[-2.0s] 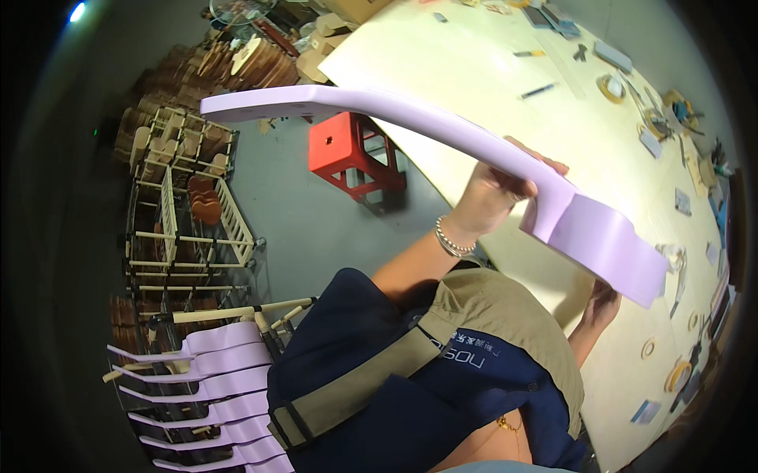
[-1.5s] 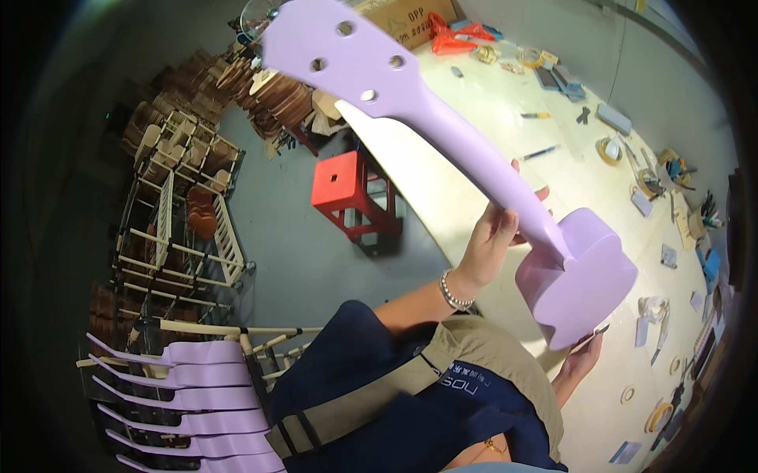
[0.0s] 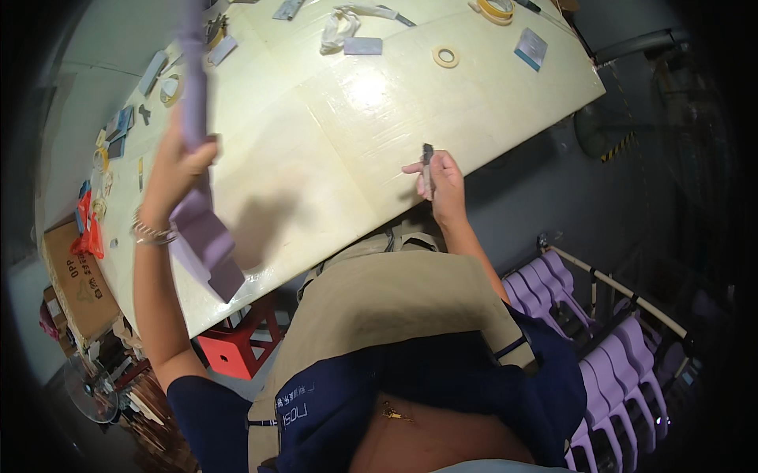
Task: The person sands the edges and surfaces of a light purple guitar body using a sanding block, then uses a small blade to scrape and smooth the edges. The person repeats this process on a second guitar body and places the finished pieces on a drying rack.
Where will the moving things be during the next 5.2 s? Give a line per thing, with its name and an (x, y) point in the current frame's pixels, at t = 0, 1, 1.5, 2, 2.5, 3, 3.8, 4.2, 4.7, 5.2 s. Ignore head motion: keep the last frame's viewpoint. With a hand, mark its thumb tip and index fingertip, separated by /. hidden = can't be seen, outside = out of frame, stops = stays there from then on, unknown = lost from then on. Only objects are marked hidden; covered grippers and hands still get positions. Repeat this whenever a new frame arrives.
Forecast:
light purple ukulele body: (197, 195) (296, 171) (303, 166) (305, 165) (306, 163) (276, 189) (164, 233) (179, 206) (152, 237) (172, 221)
small metal scraper blade: (428, 168) (423, 144) (421, 142) (421, 142) (423, 143) (448, 119) (398, 104) (383, 94) hidden hidden
left hand: (212, 148)/(203, 128) (405, 147)/(396, 106) (407, 147)/(399, 105) (408, 146)/(400, 105) (408, 147)/(400, 104) (333, 204)/(319, 176) (124, 181)/(112, 182) (127, 158)/(100, 176) (91, 251)/(92, 206) (134, 215)/(126, 173)
right hand: (434, 154)/(423, 160) (429, 153)/(428, 142) (429, 152)/(425, 144) (428, 152)/(426, 143) (430, 151)/(433, 140) (447, 109)/(424, 121) (388, 105)/(377, 114) (371, 100)/(365, 106) (368, 116)/(350, 135) (363, 127)/(348, 141)

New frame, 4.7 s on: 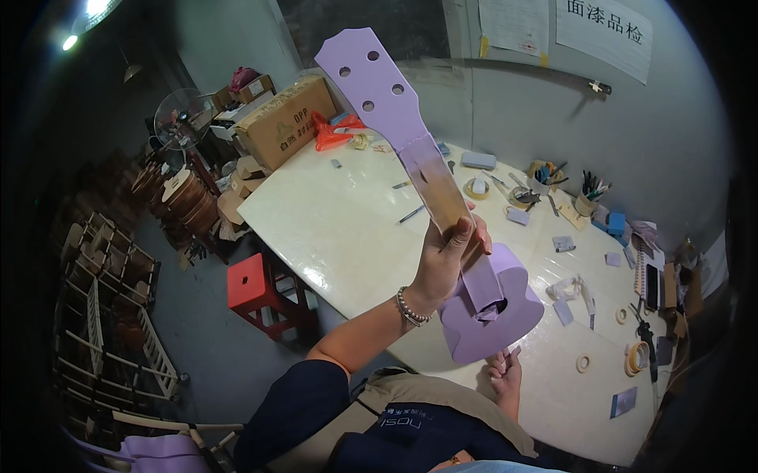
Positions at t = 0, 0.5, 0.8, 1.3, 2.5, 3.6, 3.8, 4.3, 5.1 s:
light purple ukulele body: (474, 263) (485, 273) (486, 275) (481, 274) (379, 258) outside hidden hidden hidden
small metal scraper blade: hidden hidden hidden hidden (516, 340) (385, 365) hidden hidden hidden
left hand: (462, 219)/(471, 206) (490, 253)/(494, 231) (486, 254)/(500, 235) (479, 253)/(497, 240) (327, 239)/(380, 249) outside unknown
right hand: (520, 346)/(501, 342) (510, 348)/(495, 343) (510, 350)/(500, 350) (510, 351)/(502, 354) (512, 336)/(507, 335) (379, 365)/(379, 372) (333, 397)/(332, 404) (365, 461)/(364, 466) outside

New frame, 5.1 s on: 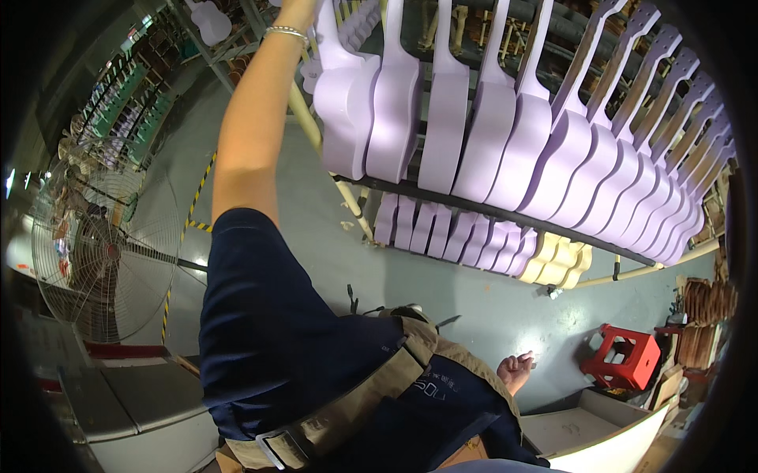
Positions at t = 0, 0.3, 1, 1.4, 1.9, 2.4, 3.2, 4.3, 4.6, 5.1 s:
light purple ukulele body: (340, 77) (342, 77) (424, 128) hidden hidden hidden hidden hidden hidden hidden
cream guitar body: (577, 264) (577, 264) (577, 264) (577, 264) (571, 256) (589, 290) (554, 460) (550, 466) (555, 469) outside
small metal scraper blade: hidden hidden (537, 426) (517, 433) (538, 405) (535, 416) hidden hidden hidden hidden
left hand: outside outside (548, 293)/(548, 291) (579, 249)/(575, 235) (587, 221)/(582, 212) (601, 295)/(601, 288) (681, 394)/(671, 402) (621, 459)/(612, 467) (621, 459)/(611, 462) outside
right hand: (533, 358)/(531, 349) (533, 357)/(530, 351) (539, 421)/(540, 415) (518, 430)/(521, 423) (537, 401)/(537, 394) (541, 413)/(536, 407) outside outside outside outside

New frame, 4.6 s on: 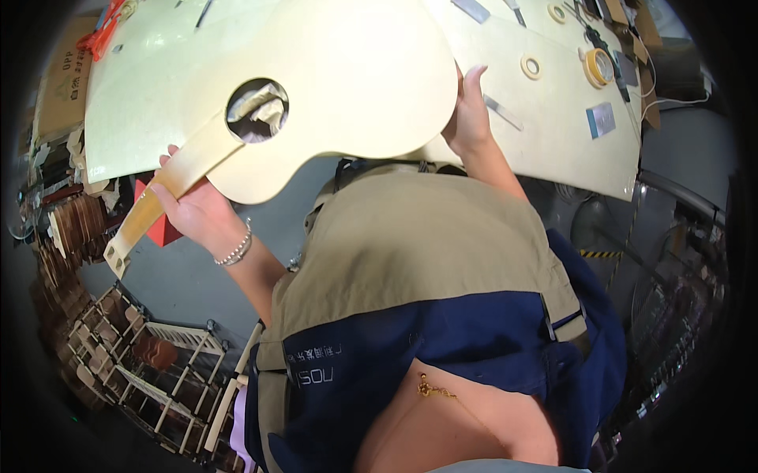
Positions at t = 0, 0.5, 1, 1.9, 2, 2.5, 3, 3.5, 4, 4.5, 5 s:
cream guitar body: (278, 106) (304, 90) (304, 94) (354, 91) (353, 92) (354, 100) (350, 99) (350, 99) (350, 98) (350, 98) (347, 91)
small metal scraper blade: hidden hidden hidden (416, 89) (402, 90) (407, 93) (405, 92) (407, 93) (407, 92) (406, 92) (502, 106)
left hand: (152, 185)/(164, 158) (149, 176)/(162, 142) (154, 189)/(170, 156) (279, 154)/(305, 137) (276, 155)/(302, 137) (273, 159)/(302, 138) (270, 160)/(302, 137) unknown
right hand: (485, 62)/(428, 48) (504, 73)/(449, 63) (485, 79)/(465, 73) (428, 100)/(424, 87) (420, 101)/(411, 85) (419, 104)/(413, 88) (416, 106)/(412, 87) (419, 106)/(413, 89) (416, 106)/(412, 90) (419, 107)/(411, 89) (497, 113)/(501, 104)

